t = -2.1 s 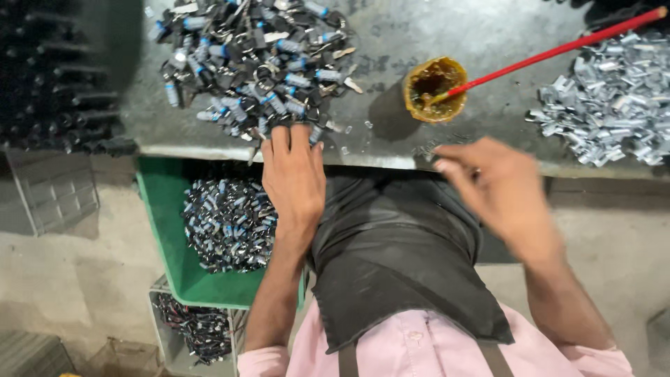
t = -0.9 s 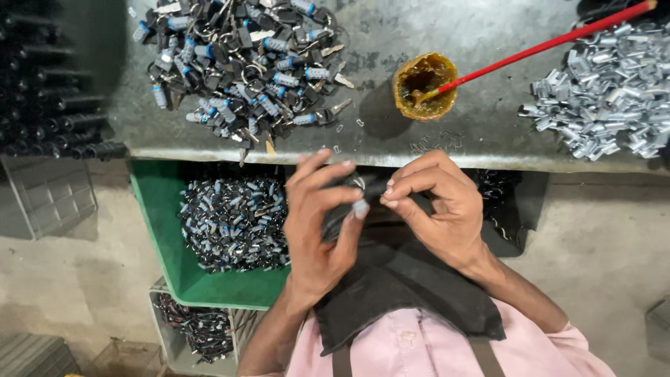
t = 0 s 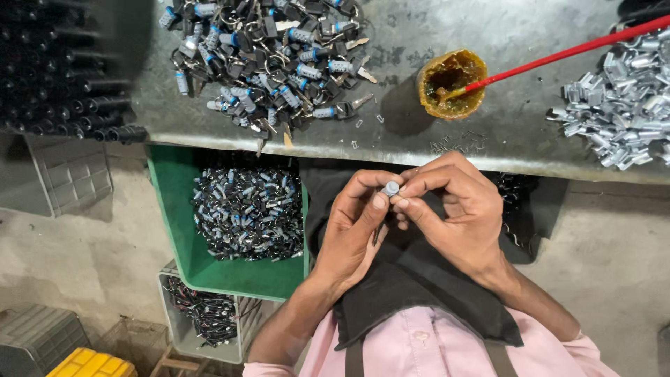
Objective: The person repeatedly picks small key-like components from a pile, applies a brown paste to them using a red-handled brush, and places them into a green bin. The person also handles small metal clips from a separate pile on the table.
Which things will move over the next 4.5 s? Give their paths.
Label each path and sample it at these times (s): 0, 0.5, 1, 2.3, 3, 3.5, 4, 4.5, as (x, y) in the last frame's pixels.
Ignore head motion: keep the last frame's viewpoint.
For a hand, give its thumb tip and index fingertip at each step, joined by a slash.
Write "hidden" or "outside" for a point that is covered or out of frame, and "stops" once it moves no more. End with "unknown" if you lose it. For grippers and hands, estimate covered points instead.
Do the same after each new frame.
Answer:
red-handled brush: (555, 58) (582, 67) (578, 113) (558, 76) (558, 76) (561, 76) (589, 122) (541, 109)
grey-blue lock cylinder with key: (390, 190) (381, 183) (406, 128) hidden hidden hidden hidden hidden
grey-blue lock cylinder with key: (327, 112) (327, 112) (327, 112) (328, 134) (395, 188) (382, 176) (417, 131) (328, 222)
left hand: (380, 198)/(391, 186) (373, 194)/(373, 178) (391, 141)/(401, 132) (324, 141)/(316, 128) (386, 197)/(397, 180) (373, 193)/(378, 177) (401, 140)/(411, 135) (325, 225)/(341, 188)
right hand: (405, 201)/(413, 189) (534, 75)/(544, 60) (595, 113)/(585, 112) (422, 176)/(423, 158) (407, 198)/(414, 190) (521, 100)/(550, 69) (616, 117)/(609, 111) (517, 135)/(520, 121)

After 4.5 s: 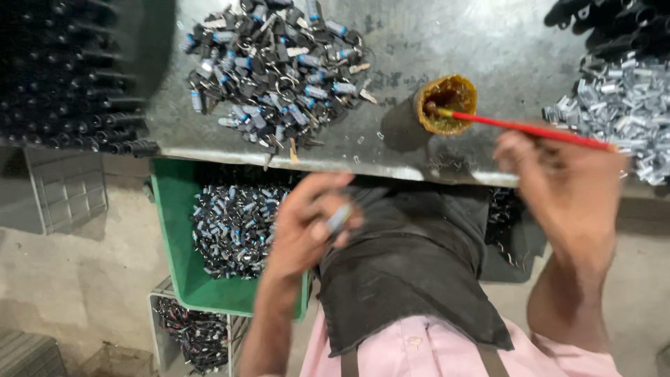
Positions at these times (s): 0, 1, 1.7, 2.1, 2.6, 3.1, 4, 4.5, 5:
pile of lock cylinders with keys: (276, 75) (264, 68) (299, 111) (319, 117) (339, 108) (322, 83) stops
grey-blue lock cylinder with key: hidden hidden hidden hidden hidden outside (355, 143) (367, 154) (395, 174)
left hand: (333, 225)/(348, 193) (323, 160)/(251, 98) (246, 95)/(204, 50) (297, 138)/(269, 89) (306, 64)/(299, 48) outside (364, 137)/(362, 135) (369, 160)/(372, 143) (386, 184)/(392, 172)
right hand: (504, 148)/(505, 137) (307, 93)/(313, 46) (253, 81)/(216, 41) (312, 109)/(279, 72) (347, 183)/(336, 134) (491, 197)/(487, 173) (498, 184)/(488, 151) (475, 178)/(484, 172) (406, 186)/(414, 183)

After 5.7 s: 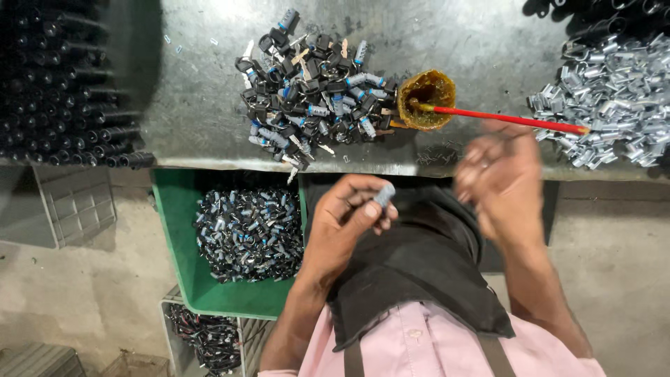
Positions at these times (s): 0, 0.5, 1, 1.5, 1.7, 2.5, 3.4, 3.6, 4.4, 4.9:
red-handled brush: (500, 117) (528, 127) (514, 107) (513, 111) (513, 111) (513, 111) (507, 117) (513, 120) (502, 96) (502, 96)
grey-blue lock cylinder with key: (383, 196) (380, 137) (348, 196) hidden hidden hidden hidden hidden hidden hidden
grey-blue lock cylinder with key: (367, 127) (367, 127) (367, 127) (367, 127) (370, 137) (386, 192) (376, 177) (379, 137) (255, 237) hidden
left hand: (376, 203)/(384, 189) (367, 144)/(375, 138) (338, 203)/(355, 185) (330, 170)/(336, 153) (358, 127)/(369, 114) (385, 196)/(390, 180) (371, 188)/(374, 174) (368, 151)/(375, 141) (245, 248)/(264, 212) (239, 211)/(234, 208)
right hand: (453, 169)/(479, 128) (558, 115)/(548, 118) (514, 130)/(513, 119) (475, 177)/(469, 147) (476, 180)/(476, 153) (407, 202)/(413, 194) (496, 125)/(519, 101) (518, 120)/(516, 115) (476, 162)/(466, 144) (476, 181)/(475, 143)

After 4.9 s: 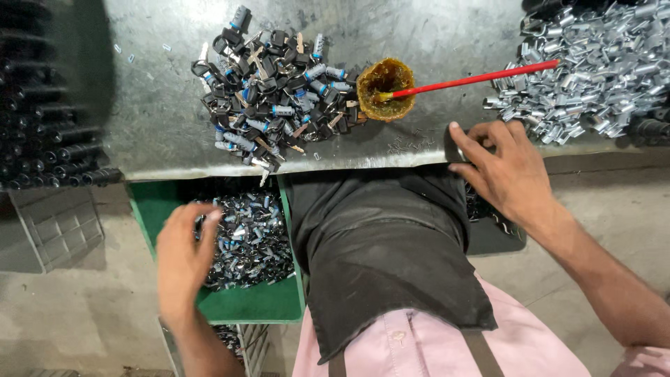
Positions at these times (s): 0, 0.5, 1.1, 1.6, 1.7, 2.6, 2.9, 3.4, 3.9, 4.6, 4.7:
red-handled brush: (467, 80) (467, 80) (467, 80) (467, 80) (467, 80) (467, 80) (467, 80) (470, 97) (457, 112) stops
grey-blue lock cylinder with key: hidden hidden hidden hidden hidden (364, 178) (368, 189) (358, 136) (345, 149) hidden hidden
left hand: (220, 217)/(215, 214) (401, 193)/(402, 186) (371, 167)/(370, 168) (323, 63)/(331, 56) (324, 58)/(332, 49) (355, 186)/(364, 172) (355, 187)/(375, 176) (344, 146)/(352, 136) (327, 165)/(344, 149) (321, 116)/(293, 115) (312, 112)/(292, 111)
right hand: (457, 170)/(452, 132) (424, 195)/(430, 186) (389, 185)/(389, 178) (414, 177)/(423, 175) (414, 180)/(423, 177) (373, 189)/(378, 182) (377, 195)/(389, 174) (480, 102)/(482, 92) (466, 127)/(467, 117) (382, 185)/(379, 176) (389, 186)/(388, 178)

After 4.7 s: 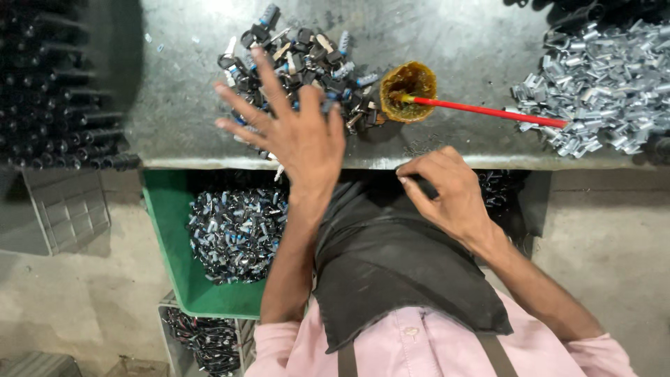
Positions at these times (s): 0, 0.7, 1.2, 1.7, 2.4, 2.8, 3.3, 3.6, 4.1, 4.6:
red-handled brush: (484, 111) (484, 111) (484, 111) (509, 108) (525, 133) (505, 100) stops
grey-blue lock cylinder with key: hidden (369, 177) (381, 182) (364, 166) (375, 138) (216, 228) hidden hidden hidden hidden
grey-blue lock cylinder with key: hidden (346, 76) (346, 76) (346, 76) (346, 76) (346, 76) (317, 110) (296, 133) (370, 182) (375, 170)
left hand: (334, 103)/(315, 100) (364, 182)/(374, 170) (371, 185)/(385, 176) (356, 174)/(356, 162) (357, 151)/(368, 138) (250, 227)/(244, 222) (342, 66)/(339, 62) (311, 130)/(312, 122) (388, 181)/(387, 182) (381, 174)/(388, 152)
right hand: (405, 181)/(404, 173) (390, 184)/(394, 179) (392, 192)/(404, 176) (490, 98)/(497, 88) (518, 119)/(518, 113) (418, 184)/(413, 162) (415, 180)/(411, 169) (416, 181)/(420, 173) (402, 188)/(405, 181) (409, 178)/(416, 172)

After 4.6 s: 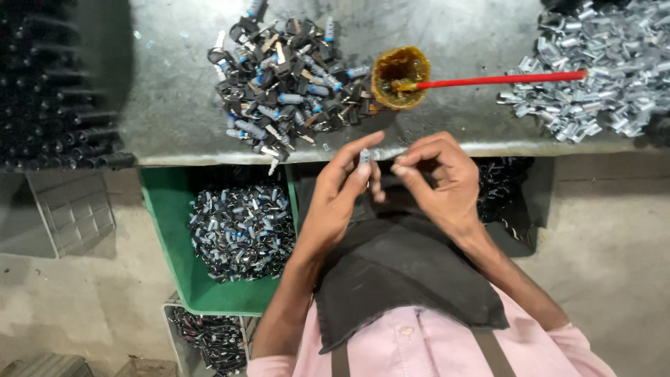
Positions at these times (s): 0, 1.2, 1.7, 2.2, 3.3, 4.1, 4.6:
red-handled brush: (492, 80) (492, 80) (508, 89) (506, 92) (502, 66) stops
grey-blue lock cylinder with key: (364, 159) (380, 168) (381, 129) (372, 123) hidden hidden hidden
grey-blue lock cylinder with key: hidden hidden hidden hidden (254, 86) (370, 161) (374, 183)
left hand: (372, 163)/(378, 140) (366, 172)/(382, 161) (367, 138)/(373, 129) (353, 136)/(369, 126) (256, 93)/(275, 76) (360, 168)/(370, 157) (361, 181)/(375, 170)
right hand: (400, 166)/(407, 160) (415, 161)/(438, 130) (487, 77)/(491, 68) (490, 99)/(487, 92) (412, 165)/(421, 164) (381, 172)/(388, 163) (404, 179)/(423, 140)

